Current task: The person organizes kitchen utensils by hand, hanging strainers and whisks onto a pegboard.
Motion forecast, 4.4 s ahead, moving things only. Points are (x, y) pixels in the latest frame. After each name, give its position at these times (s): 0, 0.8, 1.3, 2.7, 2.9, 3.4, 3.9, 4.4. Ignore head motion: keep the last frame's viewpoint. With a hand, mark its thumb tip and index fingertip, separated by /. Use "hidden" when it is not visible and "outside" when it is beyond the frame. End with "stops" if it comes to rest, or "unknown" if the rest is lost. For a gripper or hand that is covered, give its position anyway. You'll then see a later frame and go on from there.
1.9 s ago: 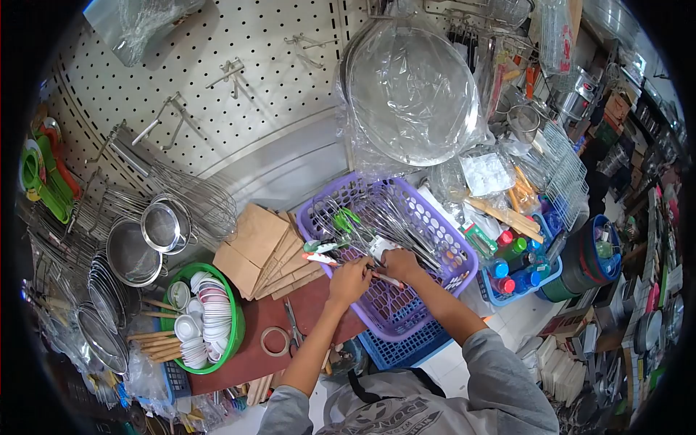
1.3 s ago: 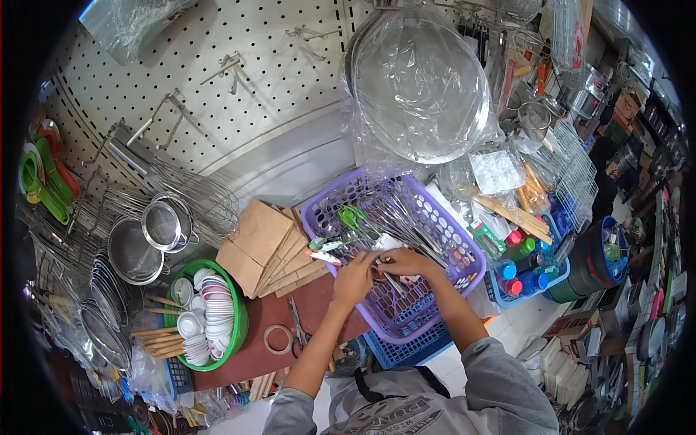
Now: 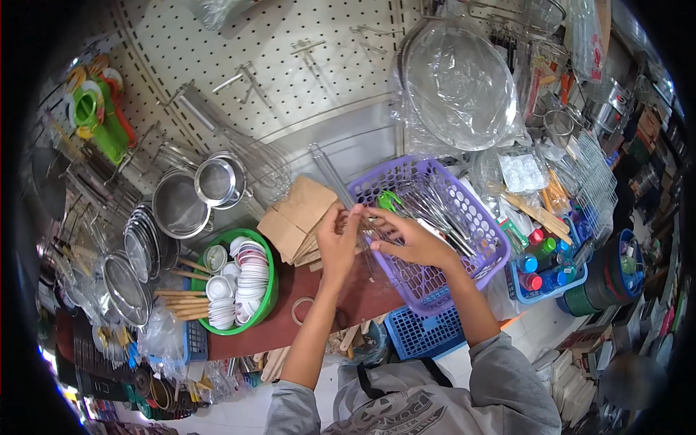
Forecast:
steel balloon whisk: (350, 209) (273, 270) (266, 242) (236, 150) (235, 146) stops
left hand: (358, 207)/(360, 210) (247, 251)/(251, 242) (251, 241)/(239, 225) (203, 136)/(176, 108) (203, 131)/(178, 105) (209, 130)/(183, 107) (215, 148)/(196, 130) (301, 223)/(297, 209)
right hand: (372, 248)/(366, 211) (278, 286)/(270, 260) (217, 224)/(208, 189) (180, 126)/(175, 96) (182, 121)/(174, 93) (188, 120)/(177, 94) (200, 140)/(191, 114) (291, 220)/(289, 198)

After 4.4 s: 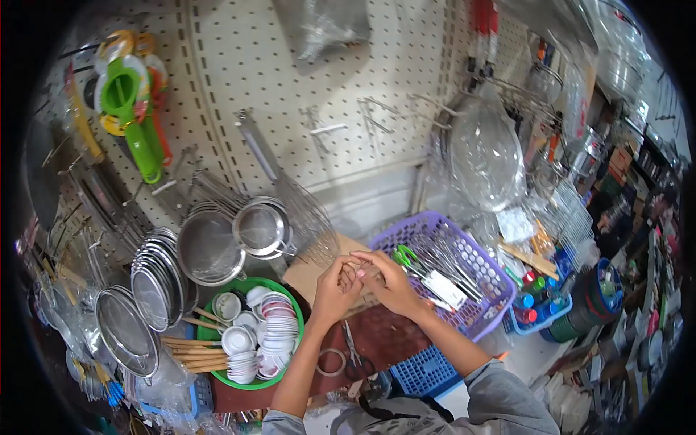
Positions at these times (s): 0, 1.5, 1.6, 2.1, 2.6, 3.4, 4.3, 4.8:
steel balloon whisk: hidden (446, 278) (445, 277) (446, 280) (441, 281) (355, 290) (325, 317) (289, 243)
left hand: (361, 277)/(357, 264) (451, 296)/(461, 277) (451, 294)/(462, 275) (453, 287)/(463, 271) (458, 284)/(456, 267) (356, 284)/(354, 271) (331, 327)/(313, 302) (272, 236)/(231, 174)
right hand: (360, 275)/(356, 254) (459, 302)/(459, 280) (459, 300)/(458, 278) (471, 282)/(471, 267) (456, 295)/(457, 272) (392, 313)/(374, 300) (300, 292)/(292, 259) (257, 211)/(249, 169)

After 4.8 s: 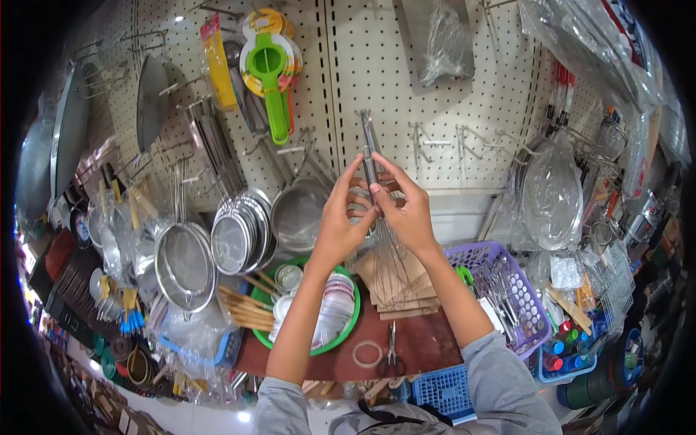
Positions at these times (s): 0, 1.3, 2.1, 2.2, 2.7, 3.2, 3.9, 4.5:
steel balloon whisk: (383, 226) (389, 194) stops
left hand: (376, 214)/(358, 156) (379, 167)/(363, 127) (380, 179)/(363, 141) (386, 190)/(370, 155) (438, 264)/(439, 255) (497, 314)/(501, 307) (503, 316)/(508, 305) (498, 317)/(509, 301)
right hand: (374, 189)/(375, 156) (374, 148)/(373, 122) (380, 166)/(378, 136) (387, 179)/(383, 150) (447, 272)/(446, 249) (496, 317)/(498, 303) (503, 320)/(512, 306) (503, 323)/(505, 313)

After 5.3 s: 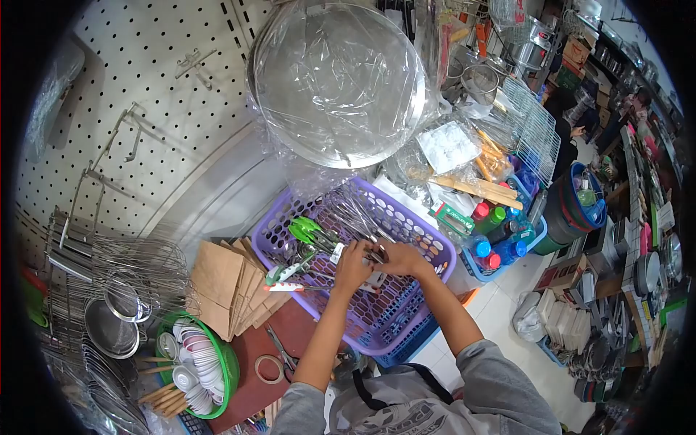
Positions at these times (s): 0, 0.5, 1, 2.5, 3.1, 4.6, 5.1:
steel balloon whisk: (361, 241) (352, 249) (341, 259) (211, 343) (186, 389) (91, 329) (97, 312)
left hand: (370, 264)/(368, 247) (356, 259)/(356, 245) (358, 275)/(365, 257) (185, 353)/(190, 329) (174, 382)/(157, 353) (77, 312)/(40, 281) (82, 299)/(48, 268)
right hand: (373, 269)/(379, 251) (373, 250)/(363, 238) (366, 268)/(351, 237) (269, 354)/(255, 338) (150, 391)/(123, 359) unknown

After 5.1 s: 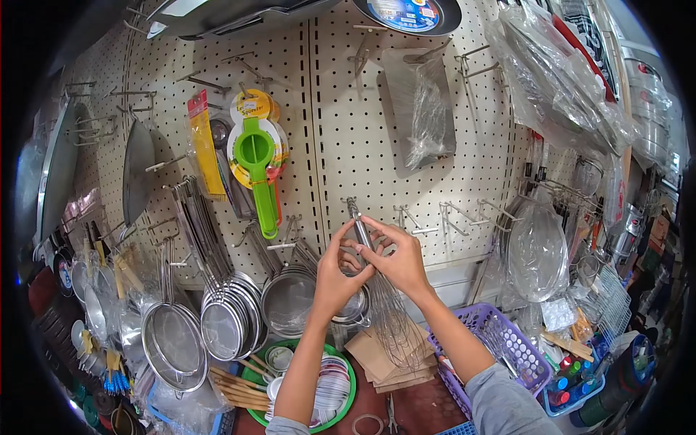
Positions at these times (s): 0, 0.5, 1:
left hand: (371, 269)/(352, 222) (369, 267)/(350, 223) (377, 294)/(369, 276)
right hand: (362, 250)/(364, 214) (360, 250)/(363, 215) (383, 284)/(381, 258)

